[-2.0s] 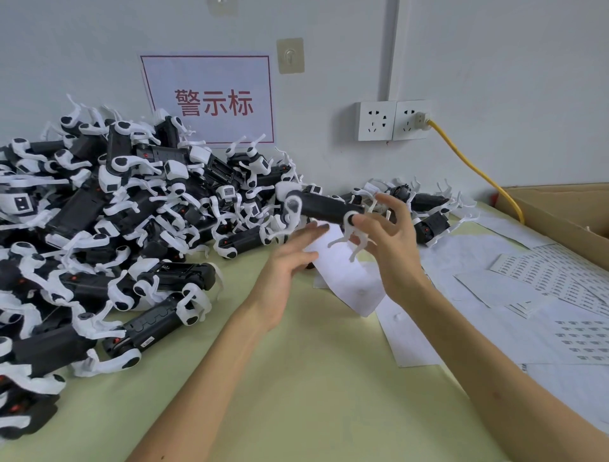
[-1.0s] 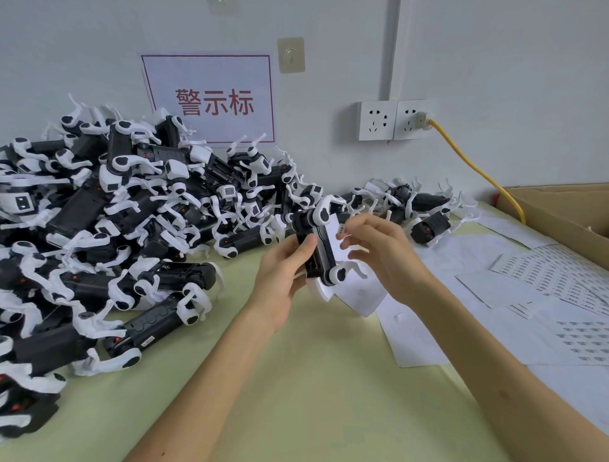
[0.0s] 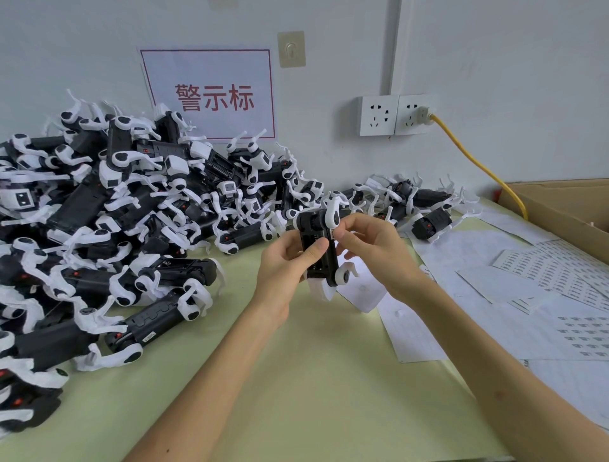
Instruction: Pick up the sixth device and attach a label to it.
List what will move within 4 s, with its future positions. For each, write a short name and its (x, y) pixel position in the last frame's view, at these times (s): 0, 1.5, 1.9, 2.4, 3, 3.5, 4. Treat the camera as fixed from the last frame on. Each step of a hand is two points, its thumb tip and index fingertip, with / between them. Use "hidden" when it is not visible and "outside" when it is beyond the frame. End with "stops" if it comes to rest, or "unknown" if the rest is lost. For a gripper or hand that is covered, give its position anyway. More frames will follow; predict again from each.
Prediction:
black and white robot dog toy: (319, 246) (325, 247) (324, 251) (322, 253) (313, 258) (316, 262) (324, 256)
left hand: (323, 241)/(323, 236) (321, 233)/(335, 236) (322, 234)/(339, 244) (322, 235)/(339, 241) (323, 232)/(342, 249) (315, 242)/(351, 258) (326, 256)/(346, 251)
right hand: (334, 231)/(334, 239) (332, 229)/(337, 242) (331, 234)/(345, 246) (335, 236)/(345, 245) (323, 249)/(335, 255) (321, 254)/(338, 259) (326, 235)/(342, 256)

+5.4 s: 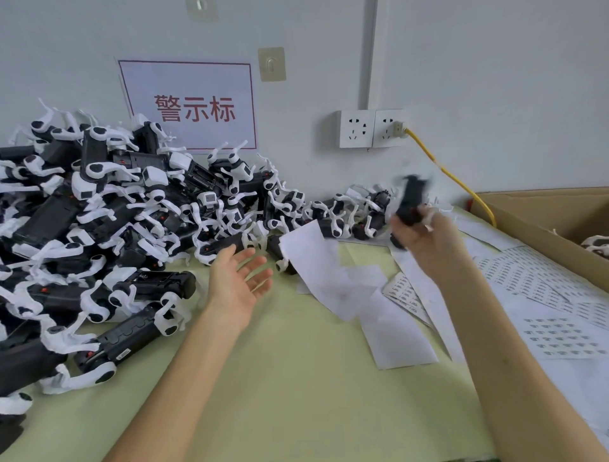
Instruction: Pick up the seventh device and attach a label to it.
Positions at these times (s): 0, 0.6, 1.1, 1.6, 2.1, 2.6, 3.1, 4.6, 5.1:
black and white robot dog toy: (159, 285) (159, 285) (152, 286) (213, 258) (285, 215) (279, 243) (290, 256) (248, 246) (278, 258)
white label backing sheet: (325, 271) (325, 271) (325, 271) (325, 271) (325, 271) (325, 271) (325, 271) (325, 271) (321, 253)
left hand: (237, 247)/(257, 253) (249, 260)/(259, 261) unknown
right hand: (417, 214)/(406, 209) (330, 230)/(321, 218) (152, 313)/(162, 267) (221, 246)/(220, 238) (317, 216)/(315, 213) (311, 247)/(301, 248) (293, 248)/(290, 229) (326, 273)/(347, 256) (338, 249)/(342, 248)

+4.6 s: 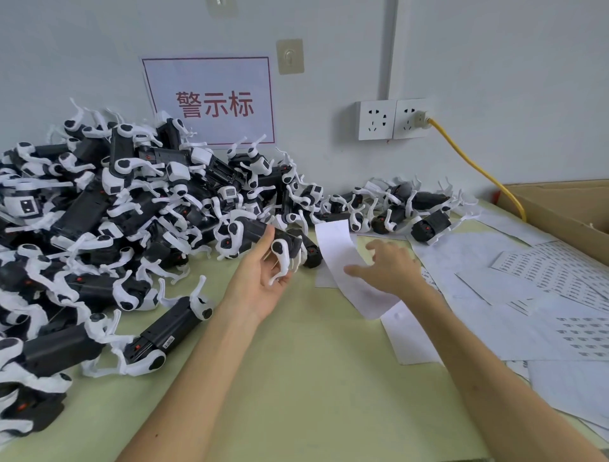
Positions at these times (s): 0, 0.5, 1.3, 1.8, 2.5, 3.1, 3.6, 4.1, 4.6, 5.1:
black and white robot dog toy: (269, 239) (299, 250) (284, 239) (302, 255) (288, 249) (297, 255) (296, 254) (297, 255) (298, 253) (303, 265)
white label backing sheet: (348, 269) (344, 245) (329, 227) (333, 240) (325, 242) (331, 252) (324, 246) (327, 248) (328, 249) (324, 254)
left hand: (277, 227)/(294, 236) (311, 237)/(321, 243) (288, 226)/(309, 213) (319, 250)/(337, 239) (295, 245)/(319, 234) (306, 252)/(329, 240) (303, 249)/(327, 230) (302, 250)/(326, 229) (304, 252)/(325, 229) (317, 258)/(325, 257)
right hand: (346, 267)/(367, 250) (358, 242)/(363, 242) (330, 241)/(337, 205) (346, 225)/(347, 217) (332, 231)/(330, 219) (334, 234)/(333, 226) (337, 236)/(337, 228) (337, 236)/(341, 230) (337, 232)/(337, 226) (342, 228)/(340, 222)

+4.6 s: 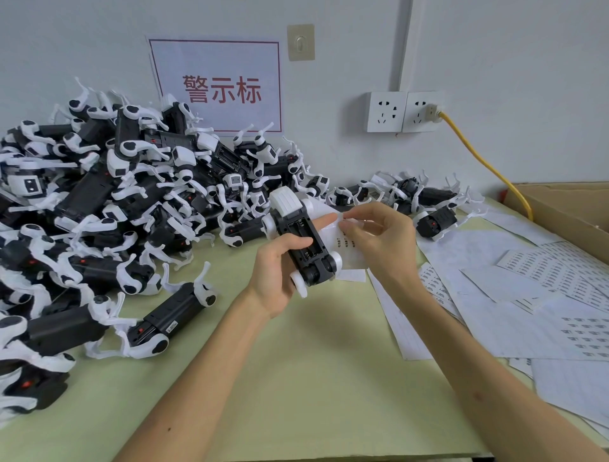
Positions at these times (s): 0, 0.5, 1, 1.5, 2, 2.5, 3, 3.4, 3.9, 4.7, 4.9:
black and white robot dog toy: (304, 243) (308, 255) (265, 234) (292, 220) (329, 195) (332, 251) (320, 231) (325, 237) stops
white label backing sheet: (339, 238) (333, 244) (303, 227) (299, 225) (294, 223) stops
left hand: (311, 242)/(333, 220) (324, 249)/(331, 248) (260, 215)/(271, 214) (287, 204)/(324, 210) (306, 225)/(333, 239) (330, 232)/(351, 247) (313, 223)/(328, 227) (320, 230)/(331, 230) (323, 233)/(326, 234) stops
right hand: (344, 223)/(344, 217) (350, 219)/(348, 213) (346, 224)/(344, 196) (313, 234)/(340, 193) (367, 195)/(354, 195) (346, 219)/(339, 208) (366, 206)/(370, 191) (342, 220)/(351, 195) (340, 224)/(351, 195) (341, 225)/(350, 200) (341, 225)/(350, 200)

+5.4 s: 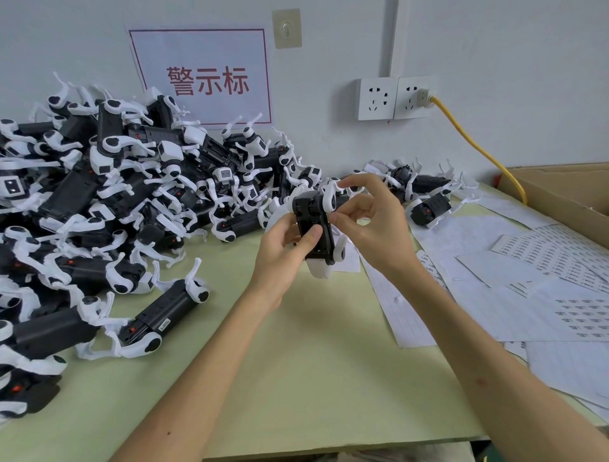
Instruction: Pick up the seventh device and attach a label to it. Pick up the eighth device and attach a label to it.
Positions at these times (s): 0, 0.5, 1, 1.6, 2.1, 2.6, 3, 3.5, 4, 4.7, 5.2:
black and white robot dog toy: (314, 227) (314, 226) (314, 227) (315, 232) (314, 231) (310, 231) (311, 234) (301, 239) (345, 227) hidden hidden
left hand: (317, 227)/(318, 219) (316, 227)/(319, 219) (307, 216)/(326, 220) (306, 217)/(334, 220) (303, 215)/(333, 228) (301, 214)/(329, 225) (304, 214)/(333, 221) (304, 222)/(323, 239) (272, 218)/(306, 230) (262, 231)/(280, 234) unknown
right hand: (332, 215)/(341, 190) (330, 216)/(338, 196) (331, 206)/(329, 218) (324, 216)/(341, 227) (318, 215)/(339, 227) (320, 219)/(341, 222) (318, 223)/(338, 221) (334, 234)/(332, 189) (367, 232)/(356, 226) (404, 206)/(396, 198) (201, 277)/(185, 244)

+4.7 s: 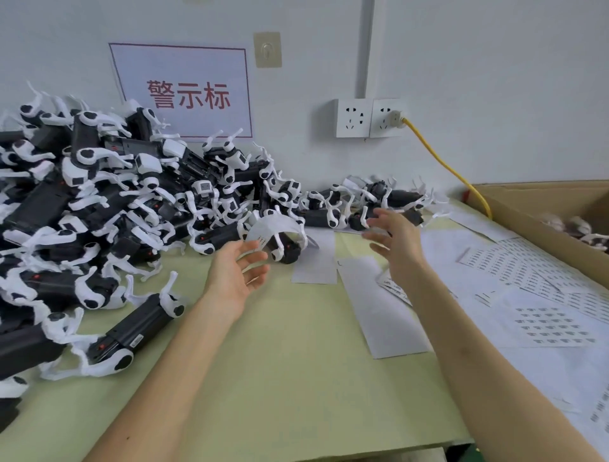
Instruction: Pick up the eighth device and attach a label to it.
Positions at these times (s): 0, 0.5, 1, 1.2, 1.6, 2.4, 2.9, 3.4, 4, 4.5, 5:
black and white robot dog toy: (135, 329) (135, 329) (190, 229) (262, 210) (267, 227) (275, 240) (276, 244) (277, 240) (283, 248) (315, 247) hidden
right hand: (380, 221)/(373, 213) (179, 291)/(163, 258) (224, 196)/(230, 214) (301, 190)/(299, 207) (291, 236)/(294, 221) (308, 234)/(298, 210) (284, 236)/(297, 220) (290, 240)/(298, 217) (293, 255)/(282, 230) (330, 234)/(319, 248) (442, 201)/(419, 188)

